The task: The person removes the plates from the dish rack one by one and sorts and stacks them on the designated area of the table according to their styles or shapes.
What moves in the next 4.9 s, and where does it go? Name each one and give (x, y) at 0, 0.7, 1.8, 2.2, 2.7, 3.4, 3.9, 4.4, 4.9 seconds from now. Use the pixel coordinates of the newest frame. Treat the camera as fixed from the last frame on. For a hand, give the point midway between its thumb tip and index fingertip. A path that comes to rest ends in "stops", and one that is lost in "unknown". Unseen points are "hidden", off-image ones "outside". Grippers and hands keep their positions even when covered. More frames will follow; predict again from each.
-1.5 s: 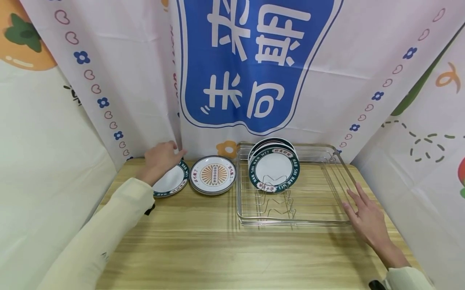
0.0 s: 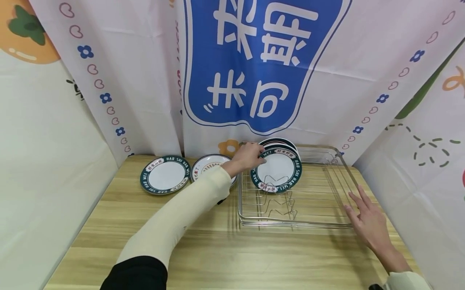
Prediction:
white plate with lettered green rim: (276, 170) (278, 174) (276, 162) (266, 154) (232, 148) (168, 151) (156, 166) (157, 174) (158, 175)
left hand: (259, 158) (259, 170) (253, 159) (242, 154) (207, 152) (148, 158) (133, 166) (132, 175) (135, 182)

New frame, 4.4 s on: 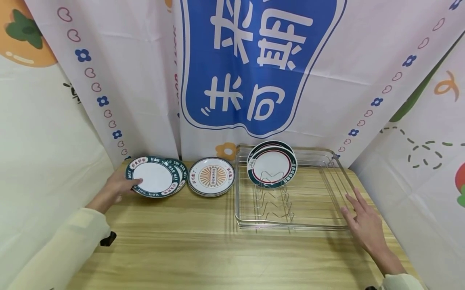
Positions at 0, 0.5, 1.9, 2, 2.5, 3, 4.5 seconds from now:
left hand: (129, 177) (132, 185) (139, 193) (139, 192) (134, 180) (159, 162) (256, 156)

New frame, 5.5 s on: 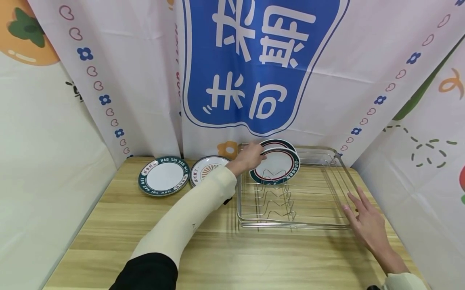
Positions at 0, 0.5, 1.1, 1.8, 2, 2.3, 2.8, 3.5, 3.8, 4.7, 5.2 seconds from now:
green-rimmed plate with red ring: (275, 166) (275, 161) (276, 148) (244, 151) (232, 154) (214, 164) (192, 191) (186, 213) (184, 220) (185, 225) (185, 226)
left hand: (259, 159) (260, 154) (258, 143) (224, 146) (211, 150) (191, 160) (174, 184) (166, 205) (161, 214) (160, 224) (156, 225)

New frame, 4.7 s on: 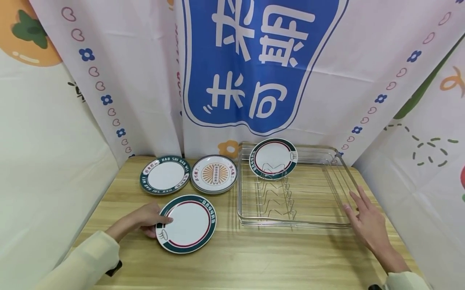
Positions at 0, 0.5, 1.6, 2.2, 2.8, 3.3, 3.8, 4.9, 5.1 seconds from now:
green-rimmed plate with red ring: (274, 159) (274, 159) (274, 159) (274, 159) (273, 159) (274, 161) (272, 160) (264, 136) (257, 132)
left hand: (161, 223) (157, 224) (211, 158) (248, 146) (260, 145) (260, 154) (259, 154) (247, 134) (238, 132)

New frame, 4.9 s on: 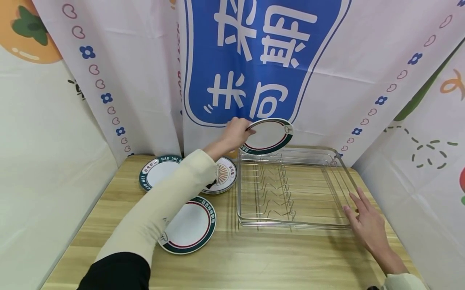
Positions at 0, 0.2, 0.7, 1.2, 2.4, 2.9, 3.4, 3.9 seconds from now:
green-rimmed plate with red ring: (265, 136) (258, 133) (226, 147) (188, 173) (177, 218) (180, 223) (184, 224) (187, 224)
left hand: (248, 134) (238, 132) (203, 147) (166, 172) (157, 210) (157, 218) (159, 223) (161, 226)

